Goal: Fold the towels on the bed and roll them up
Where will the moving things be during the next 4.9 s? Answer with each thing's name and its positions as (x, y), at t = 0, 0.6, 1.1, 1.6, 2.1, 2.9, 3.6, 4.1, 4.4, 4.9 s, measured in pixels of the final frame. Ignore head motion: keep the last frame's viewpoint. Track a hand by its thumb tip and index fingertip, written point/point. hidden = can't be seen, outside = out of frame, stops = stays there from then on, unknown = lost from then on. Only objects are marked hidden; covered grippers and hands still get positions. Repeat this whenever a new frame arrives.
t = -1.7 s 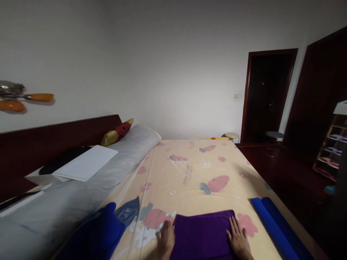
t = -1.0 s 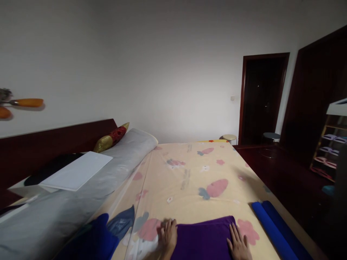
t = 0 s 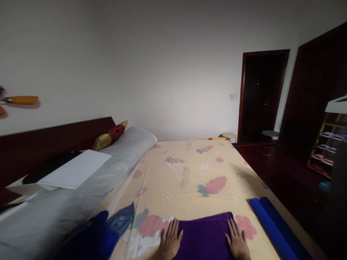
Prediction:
purple towel: (205, 238) (205, 238) (207, 247) (207, 247) outside (208, 255) (207, 256) (206, 256) (206, 252) (206, 252)
left hand: (180, 233)/(178, 220) (175, 240)/(177, 225) outside outside outside outside/(186, 258) outside outside outside/(202, 256) outside/(180, 248)
right hand: (227, 235)/(228, 223) (227, 234)/(229, 221) outside outside outside outside/(229, 255) outside outside outside/(209, 254) (227, 253)/(226, 239)

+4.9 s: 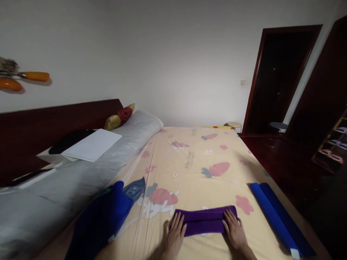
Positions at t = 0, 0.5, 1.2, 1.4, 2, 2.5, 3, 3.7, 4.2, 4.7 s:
purple towel: (205, 221) (205, 222) (207, 215) (205, 211) (204, 212) (204, 212) (203, 213) (203, 205) (219, 238) (243, 228)
left hand: (183, 226)/(184, 215) (206, 248)/(209, 231) (182, 221)/(187, 213) (192, 216)/(196, 206) (195, 218)/(197, 203) (206, 219)/(204, 204) (183, 224)/(184, 208) (180, 215)/(185, 204) unknown
right hand: (225, 223)/(224, 212) (211, 249)/(210, 229) (232, 219)/(227, 211) (221, 213)/(217, 203) (212, 214)/(212, 201) (205, 214)/(204, 204) (224, 220)/(223, 205) (227, 203)/(222, 200) (216, 230)/(217, 219) (252, 222)/(249, 209)

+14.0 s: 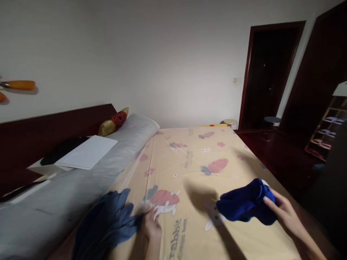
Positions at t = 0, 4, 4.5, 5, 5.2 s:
bright blue towel: (248, 203) (218, 227) (216, 218) (213, 208) (212, 204)
right hand: (263, 199)/(259, 198) (288, 241)/(289, 243) (270, 198)/(271, 203) (257, 181)/(258, 185) (256, 178)/(257, 181)

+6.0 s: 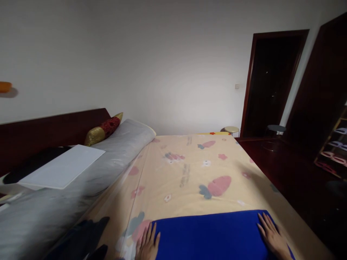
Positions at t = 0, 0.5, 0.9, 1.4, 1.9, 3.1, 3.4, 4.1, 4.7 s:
left hand: (158, 236)/(158, 222) (210, 259)/(210, 239) outside outside outside outside/(187, 240) (190, 235)/(191, 221) (166, 229)/(163, 218) outside
right hand: (257, 226)/(257, 214) (220, 257)/(217, 239) outside/(292, 259) outside outside/(262, 256) outside/(237, 241) (228, 235)/(225, 222) (254, 223)/(256, 212) outside

